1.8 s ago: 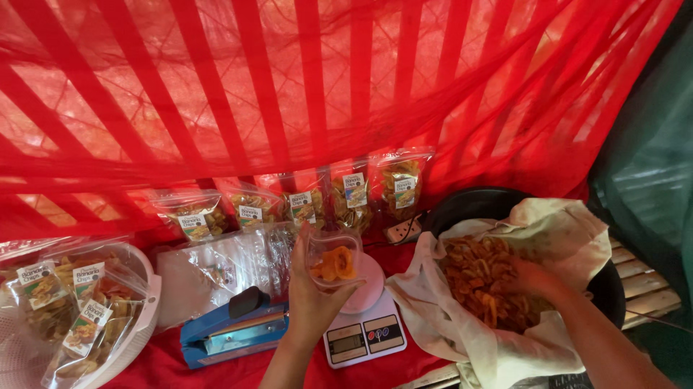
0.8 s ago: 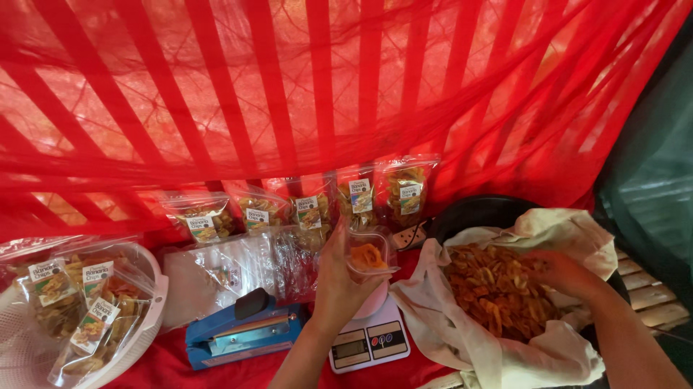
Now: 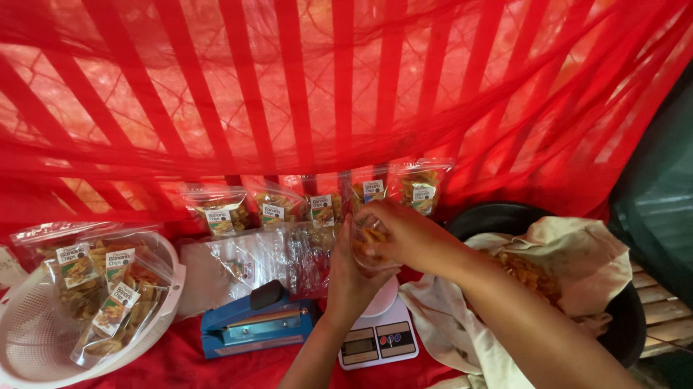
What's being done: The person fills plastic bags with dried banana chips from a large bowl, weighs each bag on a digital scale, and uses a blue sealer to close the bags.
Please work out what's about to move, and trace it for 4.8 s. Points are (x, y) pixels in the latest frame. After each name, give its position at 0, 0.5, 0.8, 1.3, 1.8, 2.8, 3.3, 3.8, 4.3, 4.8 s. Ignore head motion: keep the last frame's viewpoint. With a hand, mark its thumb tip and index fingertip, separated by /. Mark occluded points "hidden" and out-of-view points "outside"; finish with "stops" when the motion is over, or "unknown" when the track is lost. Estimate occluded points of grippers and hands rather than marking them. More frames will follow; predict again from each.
clear labeled banana chip pouch: (371, 244) (364, 250) (378, 235) (393, 228) (388, 234) (399, 274) (408, 286) (391, 267) (381, 283) (355, 279)
left hand: (397, 271)/(344, 220) (370, 267)/(311, 224) (336, 269)/(350, 267) (351, 275)/(360, 266) (360, 269)/(356, 271) (355, 313)/(353, 313) (364, 315)/(368, 317) (364, 296)/(334, 271) (401, 297)/(356, 255) (385, 290)/(319, 253)
right hand: (371, 254)/(358, 219) (379, 232)/(372, 227) (393, 220)/(389, 213) (423, 210)/(418, 202) (420, 218)/(414, 210) (444, 270)/(442, 256) (454, 286)/(444, 269) (415, 266)/(411, 255) (391, 324)/(380, 308) (516, 275)/(528, 265)

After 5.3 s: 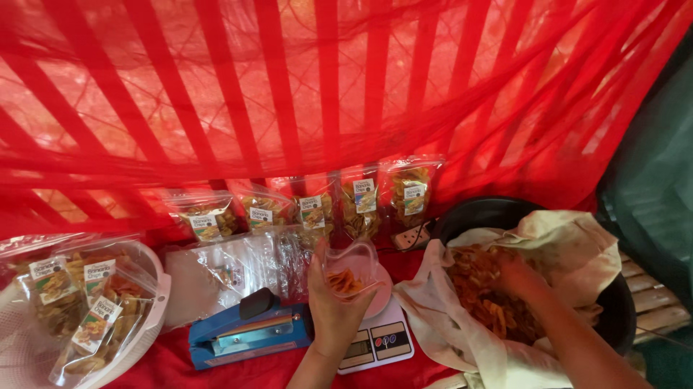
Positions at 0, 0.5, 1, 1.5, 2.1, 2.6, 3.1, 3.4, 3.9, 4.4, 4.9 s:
clear labeled banana chip pouch: (349, 277) (343, 274) (343, 271) (345, 270) (355, 268) (364, 256) (354, 248) (352, 248) (346, 252) (340, 252) (340, 255)
handful of banana chips: hidden hidden hidden hidden (507, 253) (414, 212) (357, 225) (345, 241) hidden hidden hidden
left hand: (378, 285)/(315, 249) (374, 284)/(310, 251) (371, 280)/(310, 247) (372, 277)/(314, 246) (379, 278)/(320, 246) (392, 266)/(331, 228) (384, 263)/(320, 228) (383, 262)/(316, 226) (380, 262)/(304, 234) (367, 269)/(294, 231) (368, 270)/(300, 234)
right hand: (487, 284)/(497, 253) (478, 294)/(487, 275) (496, 315)/(497, 278) (509, 303)/(499, 282) (501, 266)/(492, 246) (410, 218)/(401, 199) (354, 244)/(341, 217) (350, 247)/(339, 217) (352, 259)/(349, 254) (479, 253)/(493, 257) (500, 309)/(498, 281)

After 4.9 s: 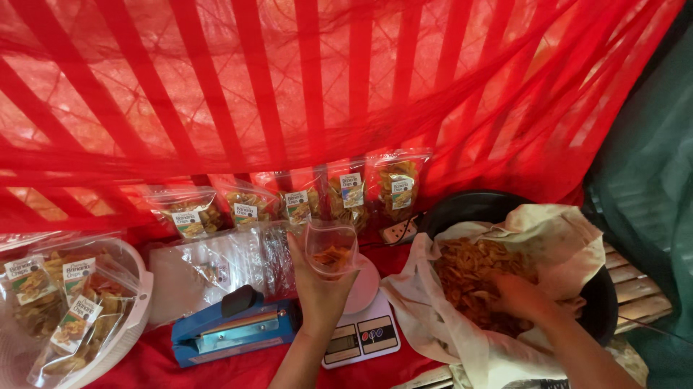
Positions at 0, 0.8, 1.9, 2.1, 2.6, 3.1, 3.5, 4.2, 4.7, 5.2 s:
clear labeled banana chip pouch: (331, 252) (358, 250) (313, 246) (323, 245) (332, 244) (328, 244) (330, 245) (331, 246) (343, 248) (344, 247)
left hand: (359, 267)/(291, 230) (378, 263)/(318, 231) (340, 257)/(268, 230) (347, 260)/(275, 233) (360, 259)/(289, 229) (354, 260)/(285, 231) (358, 259)/(287, 230) (357, 261)/(289, 229) (363, 262)/(303, 229) (366, 263)/(306, 229)
right hand: (492, 306)/(490, 279) (447, 221)/(435, 208) (484, 208)/(489, 204) (486, 257)/(499, 246) (468, 283)/(474, 245) (483, 301)/(485, 261) (496, 276)/(486, 260) (489, 269)/(481, 248) (496, 257)/(489, 241) (504, 266)/(483, 247)

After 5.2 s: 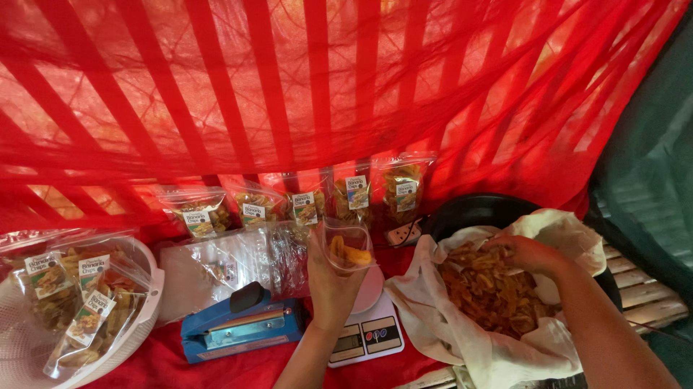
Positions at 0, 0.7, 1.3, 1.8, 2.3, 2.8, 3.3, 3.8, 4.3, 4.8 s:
handful of banana chips: hidden hidden hidden hidden hidden hidden hidden (513, 269) (407, 223) (360, 233)
right hand: (506, 269)/(486, 249) (495, 266)/(497, 251) (507, 276)/(503, 267) (459, 277)/(471, 248) (490, 274)/(479, 259) (460, 269)/(454, 254) (487, 291)/(485, 266) (506, 282)/(501, 264) (407, 228)/(400, 223) (366, 242)/(354, 225)

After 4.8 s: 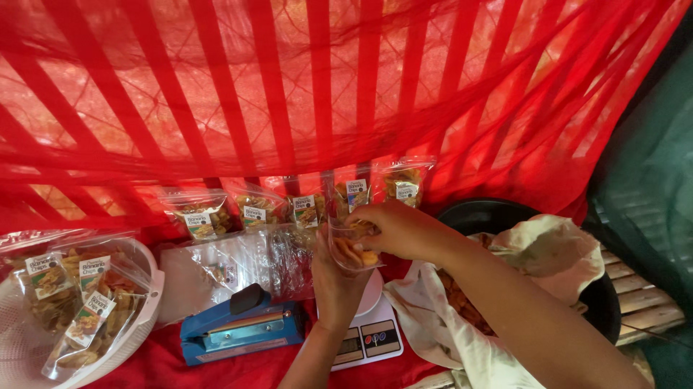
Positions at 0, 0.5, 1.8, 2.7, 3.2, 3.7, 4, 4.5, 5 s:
clear labeled banana chip pouch: (355, 249) (345, 245) (340, 248) (354, 247) (347, 243) (343, 240) (342, 241) (344, 240) (349, 242)
handful of banana chips: hidden hidden hidden hidden hidden hidden hidden (502, 258) (365, 213)
left hand: (375, 260)/(317, 229) (368, 259)/(306, 227) (368, 262)/(302, 231) (379, 260)/(316, 229) (373, 255)/(306, 225) (369, 253)/(304, 225) (368, 255)/(303, 225) (369, 255)/(304, 224) (374, 256)/(310, 227)
right hand: (365, 240)/(353, 223) (463, 230)/(455, 227) (503, 289)/(501, 269) (338, 237)/(335, 218) (389, 214)/(385, 207) (496, 309)/(494, 275) (509, 291)/(504, 277) (500, 263)/(492, 260) (365, 225)/(357, 213)

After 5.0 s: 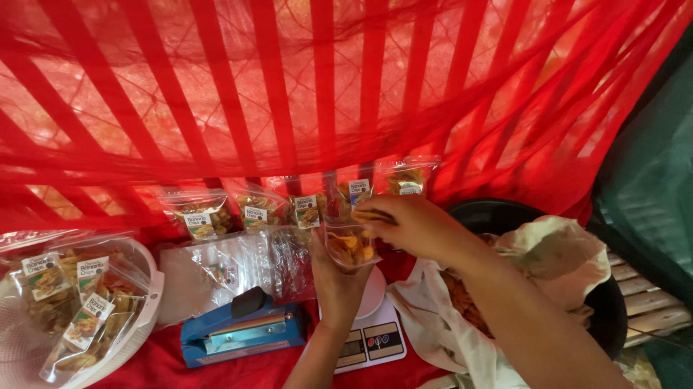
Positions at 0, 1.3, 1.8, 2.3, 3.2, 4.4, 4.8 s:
clear labeled banana chip pouch: (352, 245) (357, 236) (359, 229) (359, 242) (362, 244) (357, 251) (356, 249)
left hand: (377, 259)/(313, 230) (321, 282)/(339, 273) (327, 277)/(335, 257) (337, 282)/(344, 277) (362, 281)/(299, 245) (354, 269)/(306, 213) (353, 271)/(302, 213)
right hand: (369, 228)/(360, 216) (375, 218)/(376, 209) (404, 208)/(397, 200) (381, 228)/(370, 221) (383, 228)/(375, 220) (436, 240)/(429, 230) (485, 318)/(478, 270)

